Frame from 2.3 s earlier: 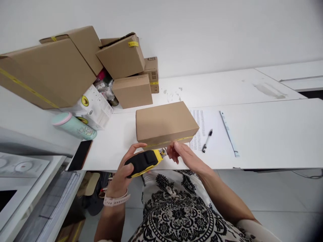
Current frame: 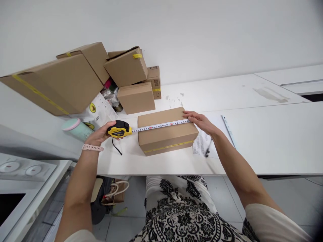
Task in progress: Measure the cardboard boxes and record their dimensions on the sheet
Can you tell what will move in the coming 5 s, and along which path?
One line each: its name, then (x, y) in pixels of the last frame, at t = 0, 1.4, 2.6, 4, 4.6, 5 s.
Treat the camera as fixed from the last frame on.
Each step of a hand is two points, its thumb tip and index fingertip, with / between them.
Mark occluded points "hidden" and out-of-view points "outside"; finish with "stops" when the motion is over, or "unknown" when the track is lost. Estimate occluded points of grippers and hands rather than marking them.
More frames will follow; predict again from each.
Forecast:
yellow and black tape measure: (119, 130) (179, 183) (141, 181) (188, 200) (199, 213) (201, 213)
left hand: (118, 122)/(123, 127) (178, 188)/(181, 162) (142, 191)/(136, 160) (187, 202)/(192, 173) (196, 217)/(199, 177) (198, 221)/(200, 178)
right hand: (187, 117)/(183, 117) (174, 103)/(174, 104) (202, 123)/(200, 125) (179, 103)/(178, 108) (175, 110)/(179, 113) (174, 110)/(180, 113)

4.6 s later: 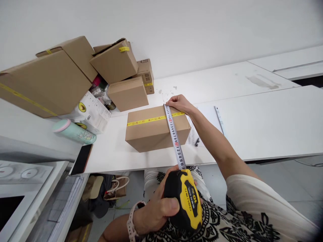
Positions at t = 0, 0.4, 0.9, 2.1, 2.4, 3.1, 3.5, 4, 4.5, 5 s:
yellow and black tape measure: (183, 200) (184, 200) (179, 203) (122, 164) (120, 157) (124, 143) (122, 146) stops
record sheet with blue edge strip: (209, 121) (209, 121) (209, 121) (209, 121) (209, 121) (209, 121) (201, 122) (214, 90) (174, 109) (175, 118)
black and clear pen: (197, 141) (197, 141) (197, 141) (197, 141) (197, 141) (213, 123) (229, 126) (242, 89) (198, 99) (195, 94)
left hand: (177, 203)/(185, 167) (179, 206)/(187, 168) (179, 219)/(182, 165) (115, 170)/(122, 147) (123, 159)/(119, 143) (129, 145)/(123, 136) (141, 135)/(130, 125) (144, 135)/(135, 125) (147, 140)/(138, 127) (176, 147)/(176, 134)
right hand: (165, 104)/(169, 107) (164, 104)/(170, 106) (168, 94)/(172, 98) (187, 135)/(183, 123) (203, 136)/(202, 133) (211, 131)/(207, 131) (216, 133)/(223, 129) (234, 112)/(231, 103) (200, 117)/(197, 109) (210, 105)/(199, 94)

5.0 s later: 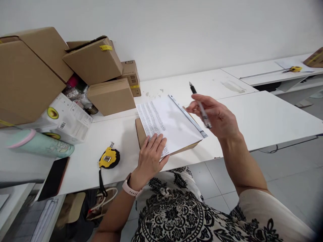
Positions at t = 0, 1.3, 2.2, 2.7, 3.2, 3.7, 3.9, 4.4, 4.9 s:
record sheet with blue edge strip: (170, 125) (164, 120) stops
black and clear pen: (200, 106) (174, 108) (175, 112) stops
right hand: (200, 109)/(189, 99) (163, 122)/(167, 125) (164, 128)/(169, 128) (165, 127)/(170, 127) stops

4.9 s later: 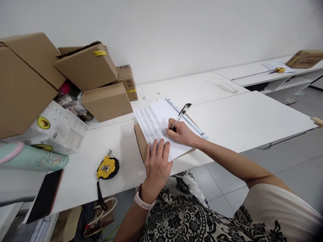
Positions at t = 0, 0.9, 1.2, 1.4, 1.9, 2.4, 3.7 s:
yellow and black tape measure: (108, 168) (108, 168) (108, 168) (108, 168) (108, 168) (108, 168) (111, 178)
black and clear pen: (180, 117) (180, 115) (180, 115) (180, 116) (210, 121) (203, 145) (206, 148)
left hand: (167, 156)/(168, 143) (167, 156)/(168, 143) (167, 156)/(168, 143) (167, 156)/(168, 143) (167, 156)/(168, 143) (169, 160)/(166, 144) (106, 185)/(108, 163)
right hand: (167, 131)/(171, 131) (167, 131)/(172, 130) (168, 130)/(173, 130) (168, 130)/(172, 130) (187, 112)/(186, 113) (203, 134)/(199, 130) unknown

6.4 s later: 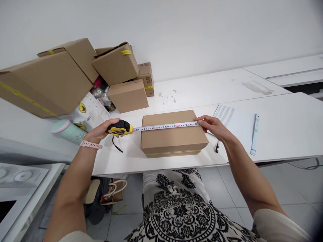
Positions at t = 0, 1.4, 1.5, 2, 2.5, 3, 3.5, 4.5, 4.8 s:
brown cardboard box with yellow tape: (173, 134) (173, 134) (173, 134) (173, 134) (174, 132) (174, 125) (170, 124) stops
yellow and black tape measure: (120, 128) (212, 221) (212, 221) (185, 212) (143, 170) (153, 175) (186, 190) (200, 199) (195, 196)
left hand: (121, 121)/(124, 126) (207, 218)/(210, 192) (207, 218)/(210, 193) outside/(182, 174) (136, 176)/(141, 151) (141, 177)/(156, 147) (175, 176)/(189, 165) (193, 192)/(203, 173) (188, 200)/(199, 173)
right hand: (197, 122)/(195, 123) (178, 111)/(182, 113) (178, 111)/(183, 113) (202, 102)/(196, 105) (204, 148)/(202, 137) (200, 116)/(202, 109) (186, 98)/(182, 100) (177, 103)/(183, 104) (180, 94)/(184, 100)

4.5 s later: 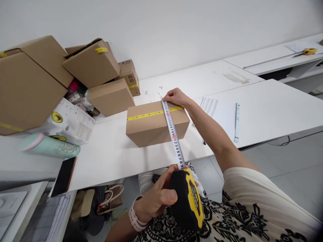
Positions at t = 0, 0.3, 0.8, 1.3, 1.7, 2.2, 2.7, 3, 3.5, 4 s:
brown cardboard box with yellow tape: (157, 124) (157, 124) (156, 124) (157, 142) (158, 132) stops
yellow and black tape measure: (186, 199) (182, 197) (123, 153) (119, 188) (124, 166) (141, 203) (117, 184) (114, 153) (128, 146) (126, 147)
record sheet with blue edge strip: (221, 118) (221, 118) (221, 118) (221, 118) (221, 118) (221, 118) (221, 118) (218, 117) (218, 118) (237, 53)
left hand: (176, 196)/(189, 171) (172, 206)/(185, 171) (115, 155)/(117, 138) (106, 197)/(115, 169) (122, 177)/(121, 150) (140, 228)/(156, 177) (117, 197)/(115, 152) (121, 153)/(106, 137) (132, 148)/(129, 136) (120, 135)/(104, 127)
right hand: (161, 100)/(167, 101) (163, 91)/(167, 98) (179, 112)/(176, 103) (188, 143)/(190, 130) (187, 140)/(190, 131) (245, 109)/(229, 82) (215, 126)/(211, 123) (226, 124)/(234, 127) (232, 125)/(243, 127) (270, 73)/(268, 64)

